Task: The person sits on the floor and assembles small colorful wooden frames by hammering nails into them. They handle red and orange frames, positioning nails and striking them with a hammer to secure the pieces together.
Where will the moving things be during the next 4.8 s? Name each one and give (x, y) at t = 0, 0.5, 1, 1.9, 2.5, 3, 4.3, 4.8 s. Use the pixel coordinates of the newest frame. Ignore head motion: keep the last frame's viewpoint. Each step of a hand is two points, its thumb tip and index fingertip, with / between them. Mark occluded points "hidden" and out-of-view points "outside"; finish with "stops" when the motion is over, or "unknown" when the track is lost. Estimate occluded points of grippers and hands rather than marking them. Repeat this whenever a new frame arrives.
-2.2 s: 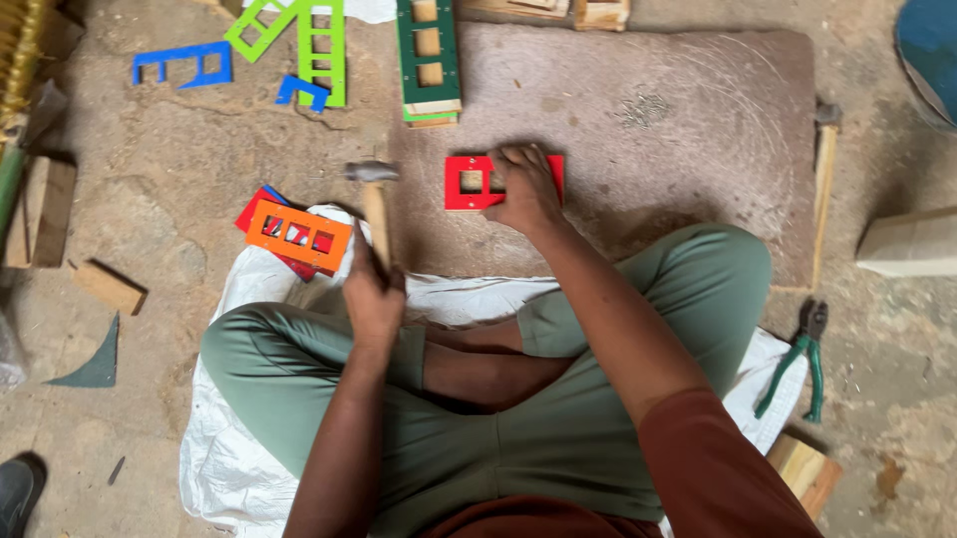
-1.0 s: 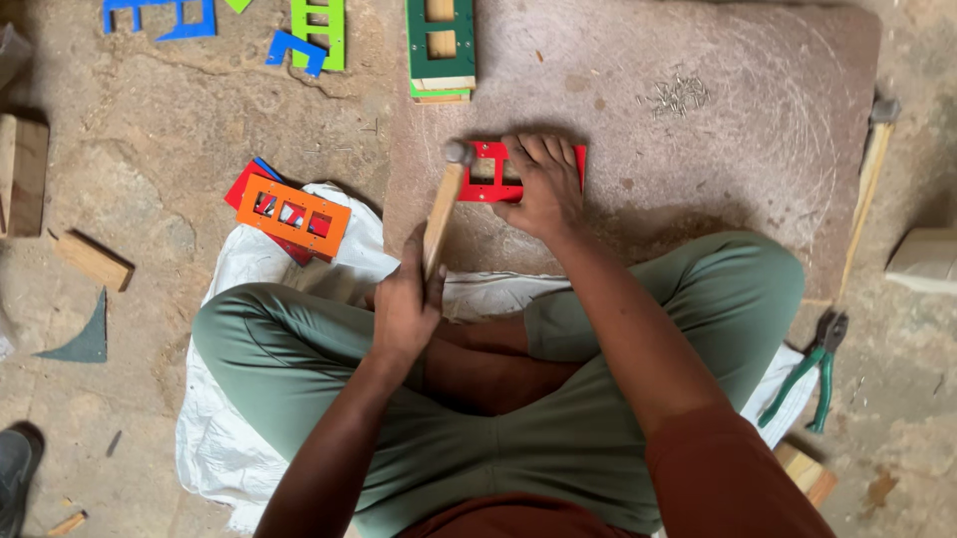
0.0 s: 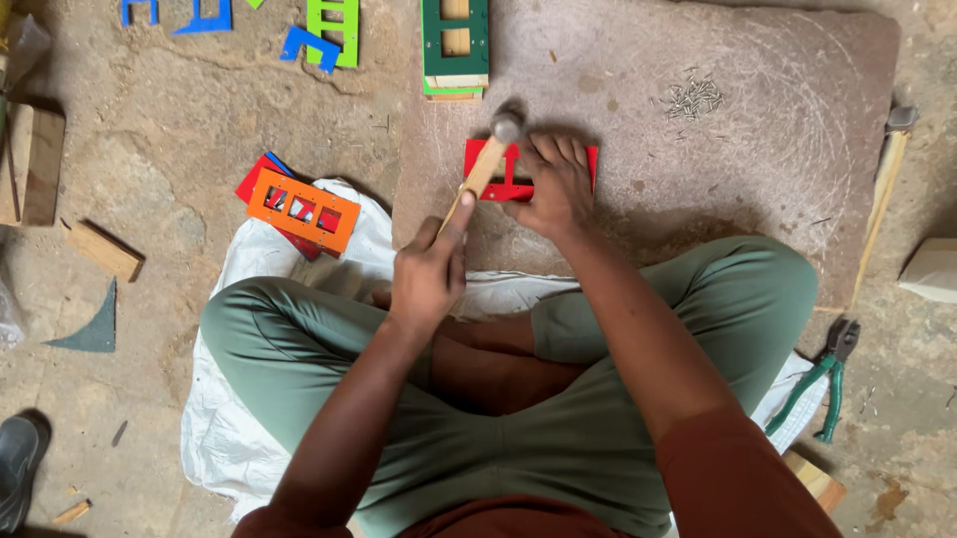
wooden-handled hammer: (481, 172) (474, 169) (475, 181) (377, 255) (384, 251) (384, 249) (429, 177) (428, 179)
left hand: (455, 240)/(467, 188) (456, 232)/(463, 178) (457, 235)/(471, 180) (395, 305)/(368, 253) (404, 297)/(378, 246) (406, 299)/(381, 248) (427, 250)/(426, 201) (427, 252)/(421, 204)
right hand: (509, 203)/(522, 134) (509, 203)/(519, 134) (511, 204)/(523, 135) (506, 203)/(514, 132) (502, 208)/(511, 135) (500, 158)/(511, 142) (504, 143)/(530, 150) (502, 146)/(532, 156)

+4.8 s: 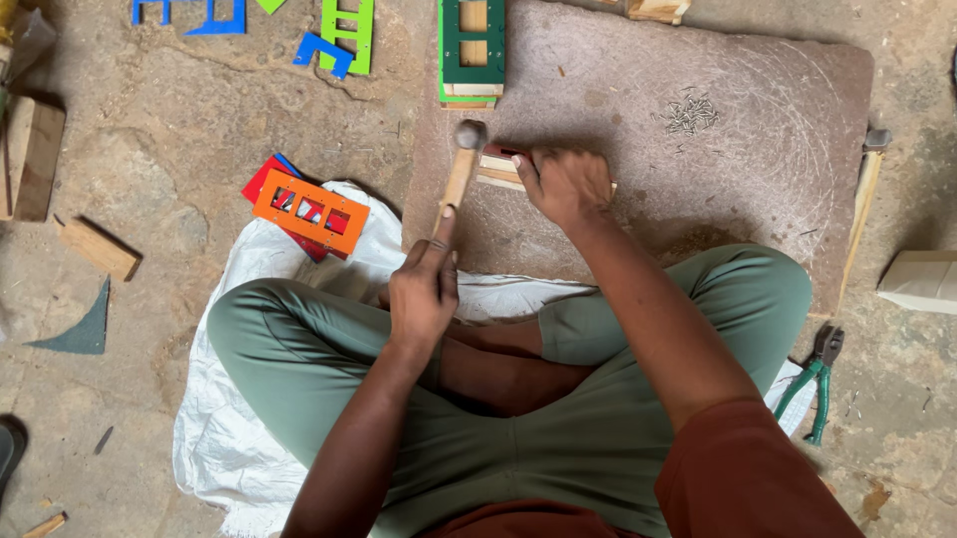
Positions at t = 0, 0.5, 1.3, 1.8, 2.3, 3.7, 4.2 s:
wooden-handled hammer: (456, 184) (414, 223) (418, 223) (423, 221) (433, 222) (463, 224) (463, 224)
red-faced wooden frame: (544, 172) (530, 202) (530, 198) (530, 183) (535, 193) (546, 190) (533, 194)
left hand: (447, 256)/(447, 208) (426, 283)/(406, 234) (430, 275)/(409, 223) (432, 280)/(411, 223) (438, 276)/(419, 217) (576, 254)/(605, 169) (569, 233)/(595, 161)
right hand: (518, 159)/(543, 170) (500, 217)/(523, 178) (498, 226)/(531, 166) (498, 204)/(536, 140) (724, 154)/(728, 140) (699, 145)/(703, 132) (693, 137)/(690, 143)

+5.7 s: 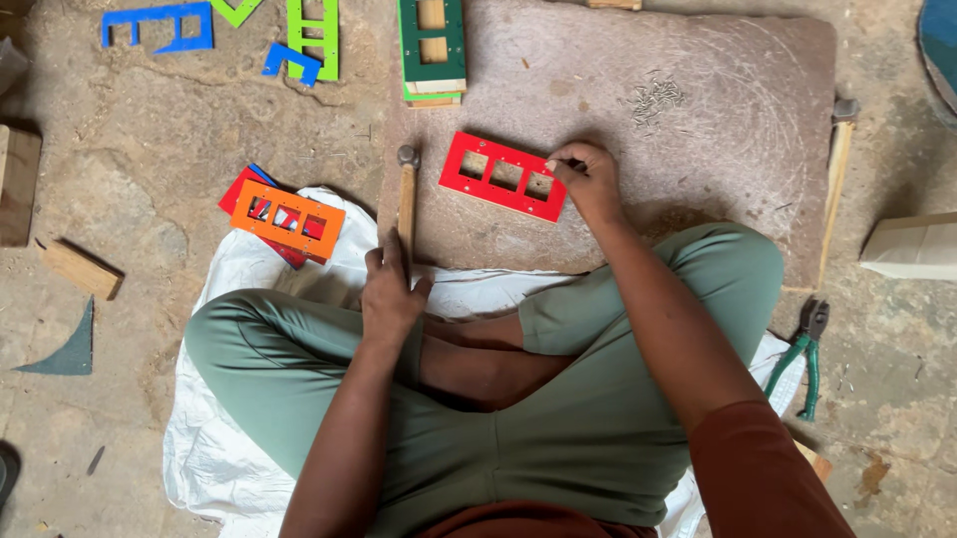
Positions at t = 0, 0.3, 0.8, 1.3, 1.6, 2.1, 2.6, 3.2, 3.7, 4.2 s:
wooden-handled hammer: (405, 212) (404, 215) (403, 207) (520, 194) (520, 184) (527, 187) (527, 174) (520, 177) (404, 230) (392, 234)
left hand: (428, 280)/(387, 228) (425, 276)/(385, 226) (413, 261)/(389, 217) (494, 253)/(513, 197) (492, 246)/(512, 190) (494, 245)/(517, 195) (496, 242)/(518, 188) (490, 241)/(512, 188) (401, 298)/(395, 241) (400, 288)/(381, 239)
right hand: (549, 165)/(550, 161) (547, 165)/(548, 161) (547, 166)/(547, 160) (555, 163)/(557, 157) (559, 165)/(561, 158) (560, 166)/(561, 159) (561, 160)/(562, 153) (559, 164)/(562, 157) (532, 205)/(569, 144) (535, 214)/(559, 148)

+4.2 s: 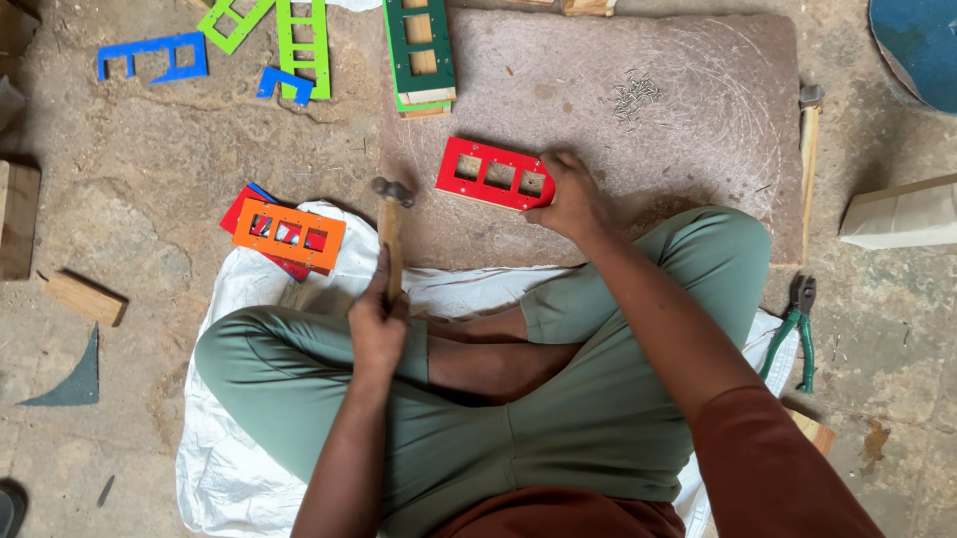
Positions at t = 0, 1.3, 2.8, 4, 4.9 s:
wooden-handled hammer: (390, 245) (522, 156) (332, 275) (392, 260) (454, 224)
red-faced wooden frame: (498, 175) (497, 165) (516, 186) (515, 192) (511, 196)
left hand: (401, 297)/(380, 249) (506, 218)/(522, 159) (363, 322)/(326, 279) (402, 324)/(384, 274) (437, 301)/(445, 244)
right hand: (528, 217)/(546, 153) (529, 204)/(578, 123) (479, 212)/(505, 140) (487, 215)/(499, 160) (488, 218)/(507, 173)

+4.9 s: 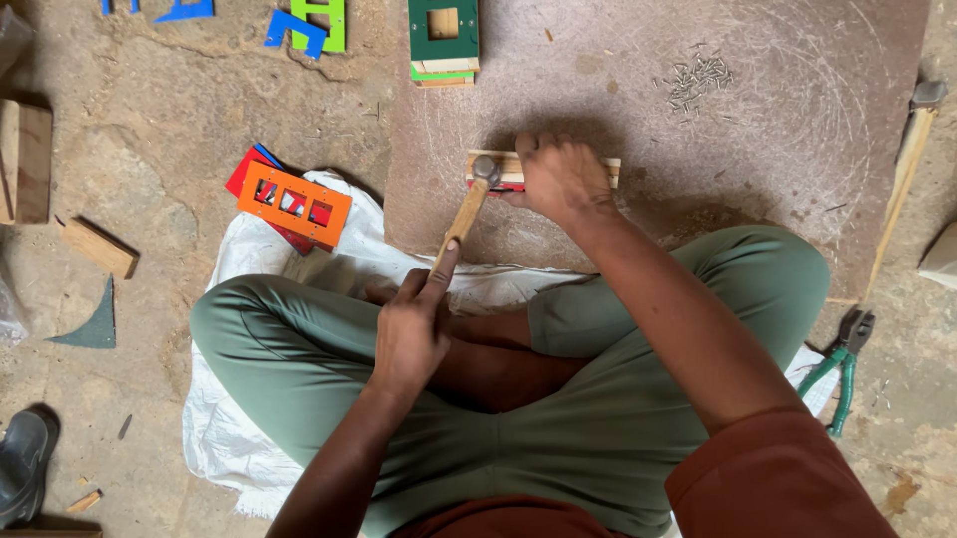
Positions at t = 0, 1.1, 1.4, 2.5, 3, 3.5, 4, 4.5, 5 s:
wooden-handled hammer: (464, 221) (485, 221) (505, 217) (416, 270) (374, 293) (389, 288) (399, 288) (412, 286) (405, 231)
red-faced wooden frame: (541, 172) (515, 153) (511, 151) (527, 161) (529, 168) (530, 170) (537, 165) stops
left hand: (439, 303)/(451, 245) (458, 296)/(471, 241) (463, 292)/(489, 235) (415, 336)/(402, 286) (391, 351)/(370, 305) (402, 344)/(383, 295) (409, 341)/(390, 291) (414, 337)/(397, 285) (436, 237)/(406, 181)
right hand: (508, 203)/(535, 154) (517, 179)/(557, 146) (521, 174)/(555, 148) (532, 191)/(569, 144) (530, 162)/(558, 130) (510, 194)/(536, 132) (511, 189)/(536, 118) (586, 137)/(610, 99) (704, 103)/(709, 99)

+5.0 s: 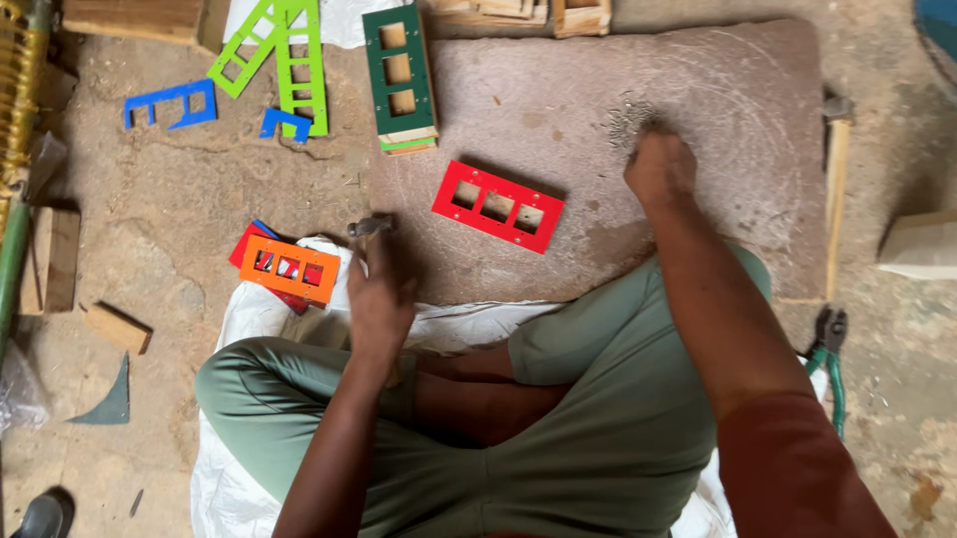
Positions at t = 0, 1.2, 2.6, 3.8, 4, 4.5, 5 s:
wooden-handled hammer: (378, 276) (375, 281) (372, 271) (382, 288) (386, 288) (428, 218) (439, 211)
left hand: (410, 281)/(378, 233) (407, 316)/(355, 284) (452, 297)/(460, 294) (407, 309)/(369, 280) (403, 294)/(406, 286) (433, 271)/(423, 216) (438, 265)/(436, 216)
right hand: (639, 146)/(643, 142) (624, 172)/(627, 163) (452, 296)/(450, 288) (478, 187)/(476, 179) stops

